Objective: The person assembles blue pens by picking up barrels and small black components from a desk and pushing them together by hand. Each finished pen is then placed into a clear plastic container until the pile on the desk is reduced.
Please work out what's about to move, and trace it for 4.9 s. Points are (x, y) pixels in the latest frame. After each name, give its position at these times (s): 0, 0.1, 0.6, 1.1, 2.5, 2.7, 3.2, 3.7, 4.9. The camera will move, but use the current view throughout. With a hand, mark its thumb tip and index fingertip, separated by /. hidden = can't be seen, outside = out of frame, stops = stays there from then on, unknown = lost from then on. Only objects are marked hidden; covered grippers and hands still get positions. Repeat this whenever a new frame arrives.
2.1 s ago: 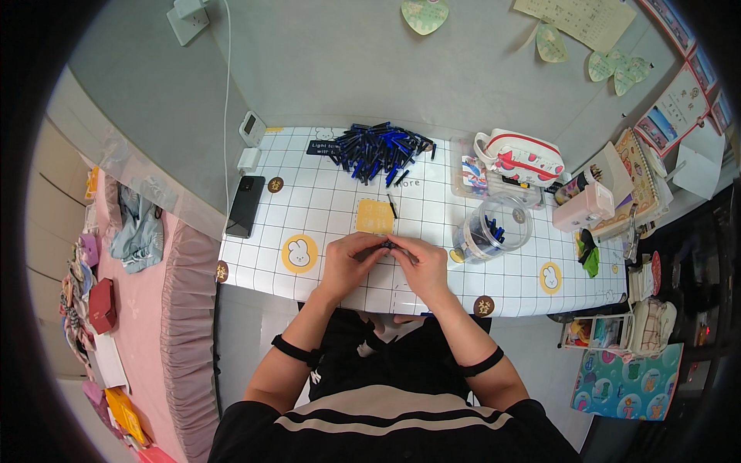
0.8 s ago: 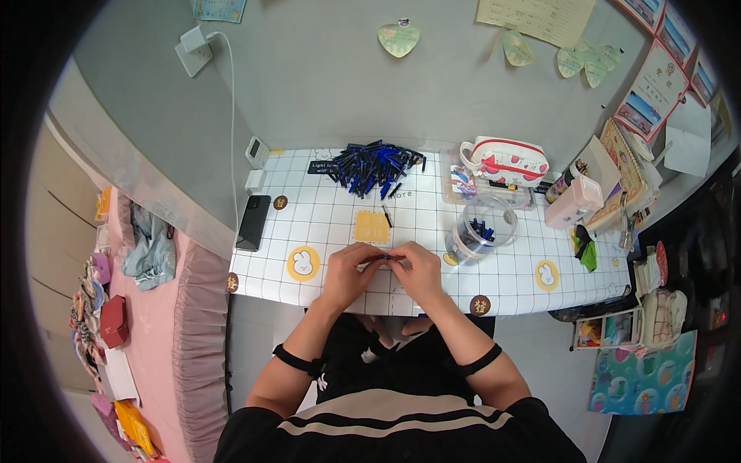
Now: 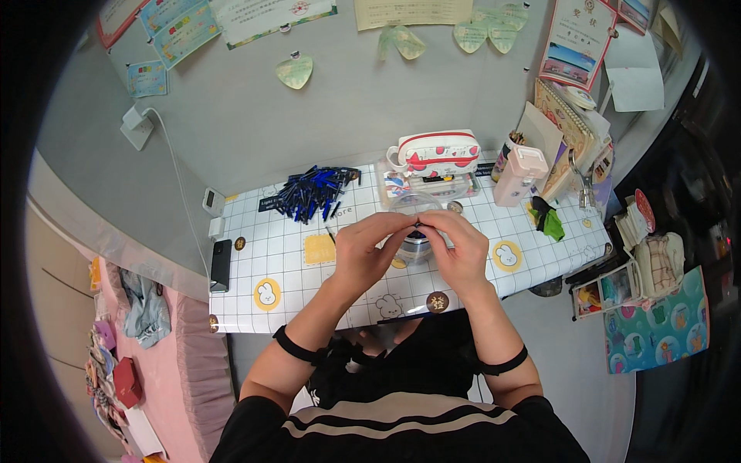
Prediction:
black pen part: (331, 236) (331, 236) (331, 236) (331, 236) (331, 236) (331, 236) (331, 236) (331, 236) (360, 269)
blue pen barrel: hidden hidden hidden hidden (341, 268) (346, 268) (359, 260) (355, 273) (355, 273)
black pen part: hidden hidden hidden hidden hidden hidden (333, 266) (338, 271) (347, 276)
left hand: (426, 229)/(433, 217) (429, 228)/(437, 216) (425, 227)/(429, 211) (349, 233)/(340, 215) (361, 269)/(363, 257) (363, 268)/(362, 261) (344, 267)/(344, 263) (352, 258)/(346, 252) (370, 272)/(367, 264)
right hand: (448, 226)/(448, 214) (449, 226)/(449, 216) (453, 230)/(456, 214) (377, 278)/(375, 256) (378, 262)/(375, 256) (381, 262)/(379, 258) (394, 261)/(391, 254) (389, 263)/(384, 254) (414, 260)/(410, 253)

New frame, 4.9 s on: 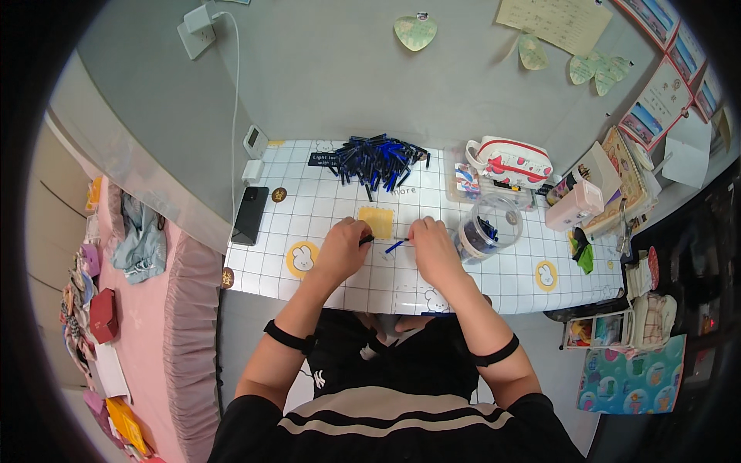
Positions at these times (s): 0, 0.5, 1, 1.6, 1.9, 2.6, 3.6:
black pen part: (404, 240) (396, 245) (392, 250) hidden hidden hidden hidden
blue pen barrel: (394, 247) (390, 243) (390, 249) (395, 239) (395, 244) (396, 248) (467, 249)
black pen part: (365, 241) (368, 240) (368, 246) (383, 240) (384, 246) (386, 249) (423, 237)
black pen part: (368, 238) (370, 238) (369, 244) (384, 240) (385, 246) (387, 249) (426, 238)
left hand: (390, 243)/(388, 234) (393, 242)/(389, 235) (390, 252)/(386, 242) (405, 247)/(402, 237) (406, 252)/(404, 242) (407, 255)/(407, 243) (442, 246)/(446, 236)
right hand: (437, 241)/(435, 233) (422, 249)/(417, 237) (419, 252)/(418, 248) (414, 248)/(415, 237) (415, 250)/(417, 241) (415, 255)/(416, 243) (457, 247)/(462, 238)

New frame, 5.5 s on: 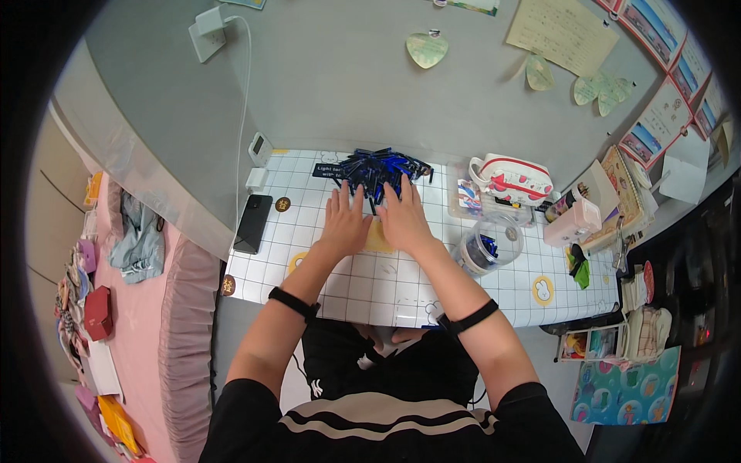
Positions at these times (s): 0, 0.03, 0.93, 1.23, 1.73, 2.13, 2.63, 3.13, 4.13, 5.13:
bunch of blue and black pen parts: (377, 189) (378, 187) (395, 215) (397, 222) stops
small bunch of black pen parts: hidden hidden hidden hidden hidden hidden (360, 255) (372, 263) (377, 268) (375, 260)
blue pen barrel: hidden hidden hidden (421, 243) (421, 243) (421, 243) (417, 251) (413, 258) hidden hidden
left hand: (392, 218)/(378, 186) (392, 216)/(379, 183) (398, 262)/(406, 230) (398, 269)/(403, 249) (387, 269)/(392, 254) (375, 254)/(385, 227) (365, 267)/(377, 259) (382, 260)/(392, 248) (385, 266)/(394, 261) (397, 265)/(394, 255)
right hand: (397, 209)/(406, 182) (397, 205)/(406, 178) (412, 263)/(415, 230) (419, 273)/(421, 252) (416, 269)/(416, 256) (400, 283)/(395, 264) (405, 278)/(404, 262) (431, 263)/(433, 249) (430, 262)/(427, 251) (426, 251)/(428, 248)

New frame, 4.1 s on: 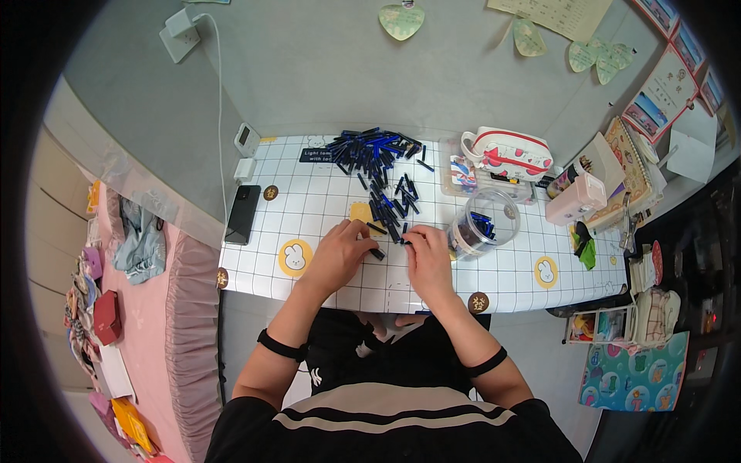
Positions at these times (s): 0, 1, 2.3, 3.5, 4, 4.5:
small bunch of dark pen barrels: (404, 237) hidden (398, 244) (397, 252) stops
left hand: (386, 251)/(394, 246) (398, 250)/(395, 240) (403, 247)/(401, 238) (407, 256)/(408, 245) stops
right hand: (432, 245)/(428, 234) (428, 235)/(429, 231) (421, 251)/(421, 240) (417, 259)/(418, 247) (417, 259)/(418, 243) (418, 259)/(419, 249)

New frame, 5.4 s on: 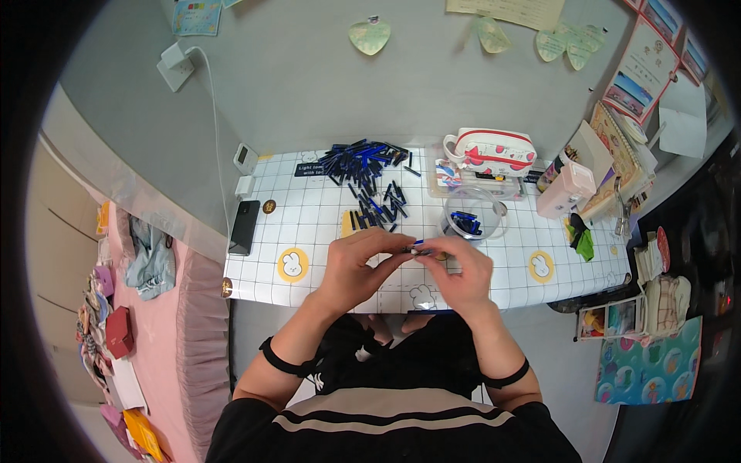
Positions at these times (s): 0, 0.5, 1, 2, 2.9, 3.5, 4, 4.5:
small bunch of dark pen barrels: (424, 252) (474, 204) hidden hidden hidden hidden hidden hidden
blue pen barrel: (419, 242) hidden hidden (410, 255) (409, 243) (406, 247) (395, 253) (392, 249)
black pen part: hidden hidden hidden (384, 250) (394, 256) (394, 253) (380, 265) (385, 248)
left hand: (425, 253)/(429, 239) (470, 215)/(474, 202) (444, 196)/(449, 188) (393, 254)/(399, 245) (409, 256)/(400, 245) (416, 249)/(400, 235) (396, 270)/(392, 260) (402, 253)/(398, 243)
right hand: (445, 254)/(449, 240) (499, 214)/(503, 202) (493, 215)/(496, 205) (445, 262)/(438, 249) (433, 243)/(436, 240) (437, 247)/(434, 242) (427, 254)/(422, 248) (419, 251)/(418, 242)

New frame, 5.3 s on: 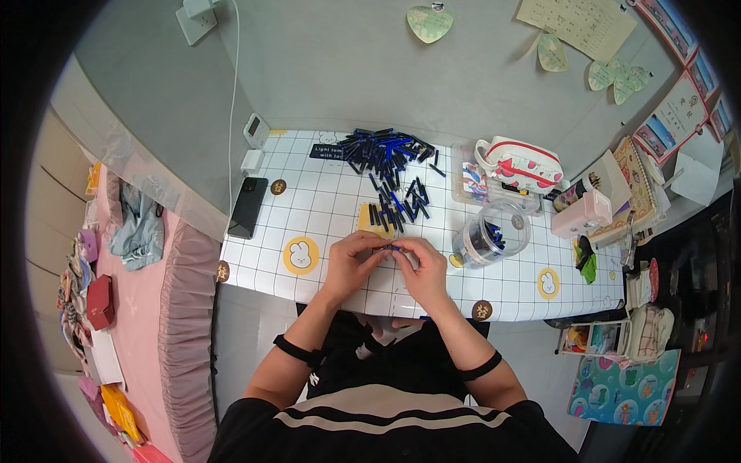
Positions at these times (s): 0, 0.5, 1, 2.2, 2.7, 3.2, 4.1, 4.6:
blue pen barrel: (396, 248) (393, 246) (394, 248) (394, 256) (463, 225) (471, 212) hidden hidden
black pen part: (386, 247) (386, 246) (387, 248) (383, 250) (454, 223) (467, 212) hidden hidden
left hand: (408, 252)/(407, 240) (409, 250)/(408, 237) (408, 252)/(409, 239) (403, 253)/(398, 244) (467, 232)/(476, 217) (478, 222)/(484, 214) (381, 195)/(384, 180) (387, 237)/(396, 210)
right hand: (417, 251)/(419, 242) (418, 250)/(418, 239) (417, 253)/(417, 241) (407, 255)/(411, 246) (488, 234)/(496, 223) (501, 224)/(508, 214) (445, 237)/(441, 219) (406, 248)/(411, 222)

